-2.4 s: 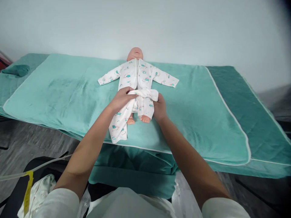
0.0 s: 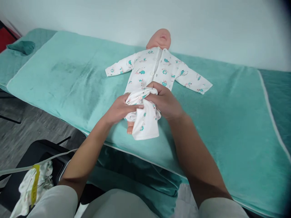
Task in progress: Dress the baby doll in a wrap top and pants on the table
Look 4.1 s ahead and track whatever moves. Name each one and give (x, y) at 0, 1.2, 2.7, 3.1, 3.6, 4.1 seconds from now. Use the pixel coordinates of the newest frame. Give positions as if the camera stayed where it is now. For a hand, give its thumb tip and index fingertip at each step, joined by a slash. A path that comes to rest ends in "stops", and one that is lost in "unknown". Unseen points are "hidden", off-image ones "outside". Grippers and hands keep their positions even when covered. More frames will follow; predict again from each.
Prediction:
white patterned baby pants: (143, 112) (139, 120) (135, 126) (135, 115) (133, 112) (140, 113)
left hand: (145, 107)/(141, 100) (140, 106)/(140, 108) (120, 115)/(126, 119) (121, 94)/(118, 106) (119, 81)/(119, 96) (129, 93)/(128, 88)
right hand: (141, 96)/(148, 96) (137, 113)/(136, 109) (136, 118)/(141, 117) (138, 111)/(144, 111) (138, 104)/(140, 104) (158, 89)/(162, 86)

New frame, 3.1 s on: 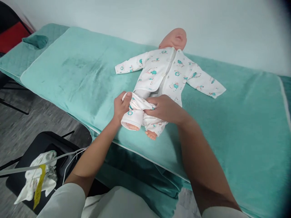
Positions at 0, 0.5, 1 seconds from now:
left hand: (132, 91)/(127, 103) (131, 77)/(128, 93) (139, 91)/(138, 86)
right hand: (147, 109)/(154, 110) (147, 103)/(149, 102) (169, 88)/(174, 86)

